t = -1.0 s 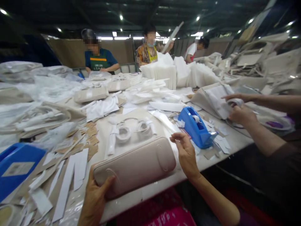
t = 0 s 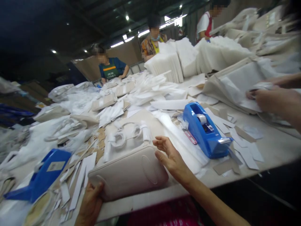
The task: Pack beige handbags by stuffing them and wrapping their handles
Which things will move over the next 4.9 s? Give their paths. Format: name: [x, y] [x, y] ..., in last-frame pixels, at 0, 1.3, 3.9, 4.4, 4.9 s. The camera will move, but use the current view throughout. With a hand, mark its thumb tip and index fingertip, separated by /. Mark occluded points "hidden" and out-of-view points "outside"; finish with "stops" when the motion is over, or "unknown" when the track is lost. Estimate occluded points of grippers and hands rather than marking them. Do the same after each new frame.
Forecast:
beige handbag: [129, 160] [128, 162] [123, 162] stops
narrow folded white foam strip: hidden hidden hidden [171, 157] [167, 147]
left hand: [105, 181]/[102, 173] [110, 164]/[114, 160] [125, 165]/[131, 149] [125, 166]/[133, 147] [127, 165]/[133, 143]
right hand: [156, 154]/[156, 139] [144, 154]/[144, 147] unknown

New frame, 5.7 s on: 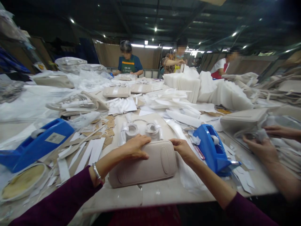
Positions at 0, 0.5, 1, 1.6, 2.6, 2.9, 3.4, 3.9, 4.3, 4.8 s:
left hand: [147, 158]/[151, 147] [148, 157]/[151, 146] [149, 153]/[148, 148] [141, 144]/[147, 142] [146, 134]/[149, 129] [144, 131]/[148, 126] [143, 126]/[143, 127] stops
right hand: [169, 147]/[168, 144] [167, 146]/[167, 137] [166, 145]/[166, 140] [147, 150]/[142, 147] [152, 129]/[153, 131] [151, 130]/[149, 131] [147, 147]/[139, 144] unknown

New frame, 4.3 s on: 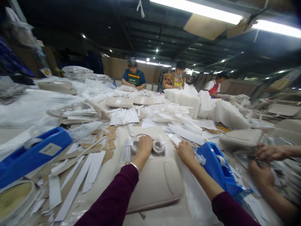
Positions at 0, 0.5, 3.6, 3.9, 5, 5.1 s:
beige handbag: [150, 171] [149, 172] [142, 167] [141, 170] [150, 168] [151, 167]
long translucent white wrapping strip: [182, 151] [184, 156] [133, 128] outside outside outside
left hand: [148, 140]/[148, 140] [147, 140]/[148, 140] [133, 134]/[135, 130] [135, 134]/[136, 129] [138, 132]/[140, 130] [138, 132]/[140, 130]
right hand: [179, 146]/[179, 146] [186, 155]/[182, 158] unknown

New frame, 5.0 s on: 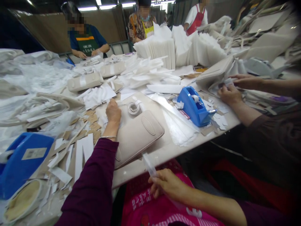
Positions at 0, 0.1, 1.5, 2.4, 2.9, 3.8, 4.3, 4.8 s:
beige handbag: [134, 129] [134, 129] [133, 128] [130, 133] stops
long translucent white wrapping strip: [154, 175] [160, 177] [165, 177] [117, 102] [116, 104] [132, 134] [131, 134] [137, 148]
left hand: [114, 105]/[116, 103] [114, 105]/[116, 103] [114, 105]/[117, 103] [110, 105]/[110, 102] [113, 107]/[116, 105] [126, 113]/[130, 110] [118, 106]/[124, 104] [129, 150]/[137, 139]

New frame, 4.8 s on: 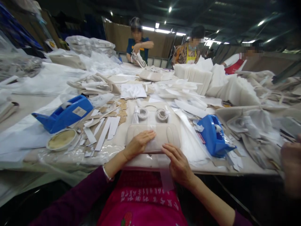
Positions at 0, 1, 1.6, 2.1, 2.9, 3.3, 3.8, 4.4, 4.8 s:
long translucent white wrapping strip: [154, 143] [152, 157] [150, 134] [151, 133] [153, 130] [155, 129] [155, 130] [152, 133] [152, 133]
piece of clear tape: hidden hidden hidden hidden hidden hidden [242, 153] [150, 125] [148, 124]
left hand: [147, 142]/[157, 136] [152, 146]/[157, 138] [146, 144]/[154, 139] [149, 142]/[153, 133] [151, 141]/[157, 133] stops
right hand: [172, 162]/[161, 151] [158, 188]/[148, 188] [151, 125]/[150, 129] [152, 125]/[151, 127] [237, 131]/[233, 132] [237, 135]/[235, 132] [235, 155]/[234, 159] [154, 123]/[154, 126] [150, 124]/[150, 124]

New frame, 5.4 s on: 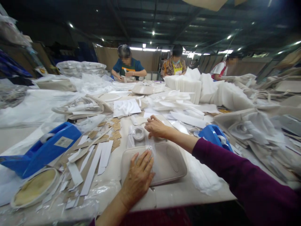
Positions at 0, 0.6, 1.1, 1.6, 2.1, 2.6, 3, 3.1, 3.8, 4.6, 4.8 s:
beige handbag: [153, 154] [153, 154] [154, 157] [155, 163] stops
long translucent white wrapping strip: [151, 154] [151, 156] [154, 165] stops
piece of clear tape: [150, 143] [150, 146] [152, 154] stops
small white paper wrapper: hidden hidden hidden hidden [114, 114] [126, 98] [140, 103] [142, 104] [167, 119] [155, 126] [154, 128]
left hand: [153, 172]/[156, 160] [148, 171]/[154, 159] [131, 153]/[127, 147] [112, 139]/[114, 137] [116, 116]/[113, 117] [129, 91]/[123, 93] [138, 96]/[137, 98] [139, 97]/[140, 100] [166, 114]/[168, 114] [151, 131]/[152, 132] [152, 131]/[151, 132]
right hand: [149, 135]/[150, 131] [154, 140]/[153, 131] [168, 138]/[170, 137] [172, 136]/[171, 133] [156, 128]/[154, 128] [132, 111]/[126, 100] [141, 115]/[141, 117] [146, 116]/[145, 119] [168, 134]/[159, 125] [158, 123]/[158, 121] [156, 129]/[154, 129]

